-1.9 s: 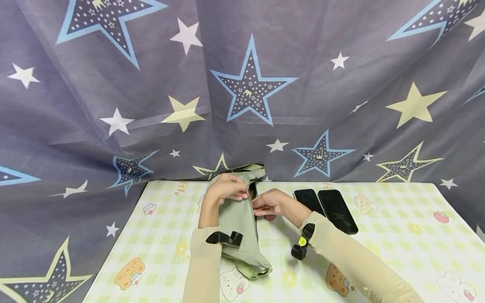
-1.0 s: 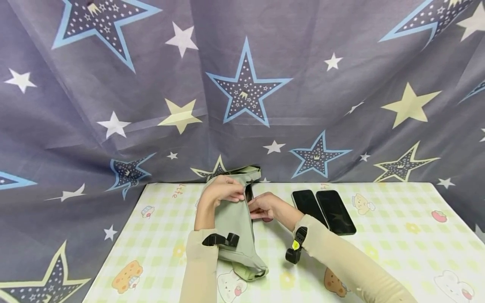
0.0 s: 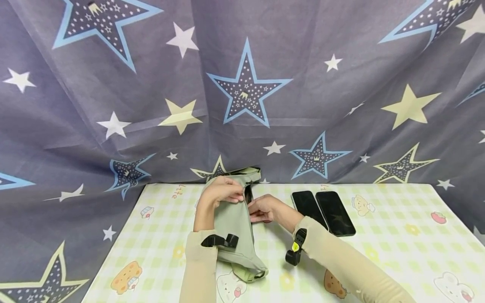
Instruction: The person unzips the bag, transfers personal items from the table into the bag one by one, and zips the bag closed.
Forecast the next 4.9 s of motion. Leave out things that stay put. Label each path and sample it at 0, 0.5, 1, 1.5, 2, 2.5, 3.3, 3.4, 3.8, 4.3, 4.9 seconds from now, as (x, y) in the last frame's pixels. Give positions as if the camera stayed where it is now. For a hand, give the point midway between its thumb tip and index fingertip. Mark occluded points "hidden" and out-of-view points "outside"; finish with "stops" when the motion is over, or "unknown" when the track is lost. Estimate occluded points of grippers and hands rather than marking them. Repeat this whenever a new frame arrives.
right hand: (239, 210) (239, 210) (255, 201) (282, 191) (311, 187) (318, 193) (320, 203) stops

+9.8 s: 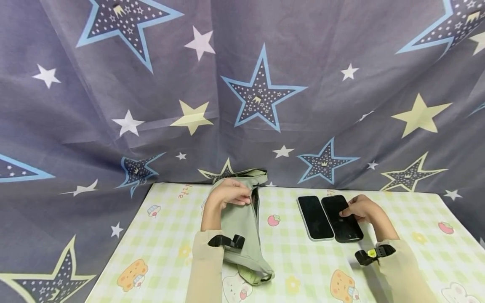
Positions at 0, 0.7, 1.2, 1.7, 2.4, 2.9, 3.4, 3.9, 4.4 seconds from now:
black smartphone: (343, 219) (341, 216) (342, 214) (334, 194) (296, 178) (285, 180) (279, 194) (275, 204) (275, 212)
right hand: (337, 211) (339, 208) (340, 205) (334, 186) (301, 173) (289, 175) (280, 184) (276, 193) (275, 201)

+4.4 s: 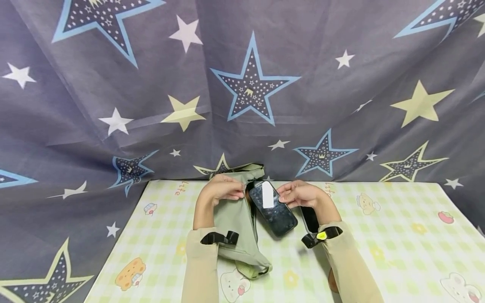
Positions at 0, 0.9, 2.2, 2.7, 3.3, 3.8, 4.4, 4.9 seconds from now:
black smartphone: (272, 207) (261, 207) (254, 207) (253, 205) (250, 205) (251, 202) (251, 199) hidden
right hand: (272, 197) (260, 196) (255, 202) (253, 202) (246, 203) (243, 205) (243, 206) (242, 209)

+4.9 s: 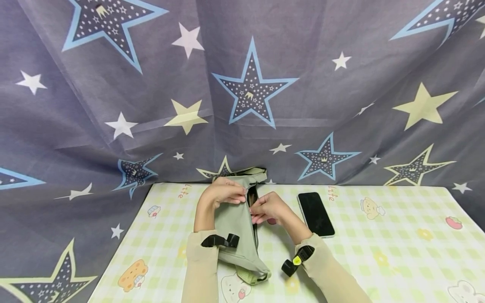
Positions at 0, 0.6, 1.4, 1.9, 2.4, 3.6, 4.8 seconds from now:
right hand: (243, 212) (244, 212) (244, 213) (245, 213) (254, 200) (296, 186) (302, 200)

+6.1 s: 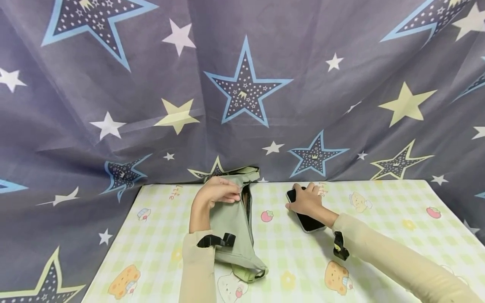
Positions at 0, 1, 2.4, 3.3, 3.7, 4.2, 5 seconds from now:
right hand: (284, 195) (283, 195) (296, 191) (300, 198) stops

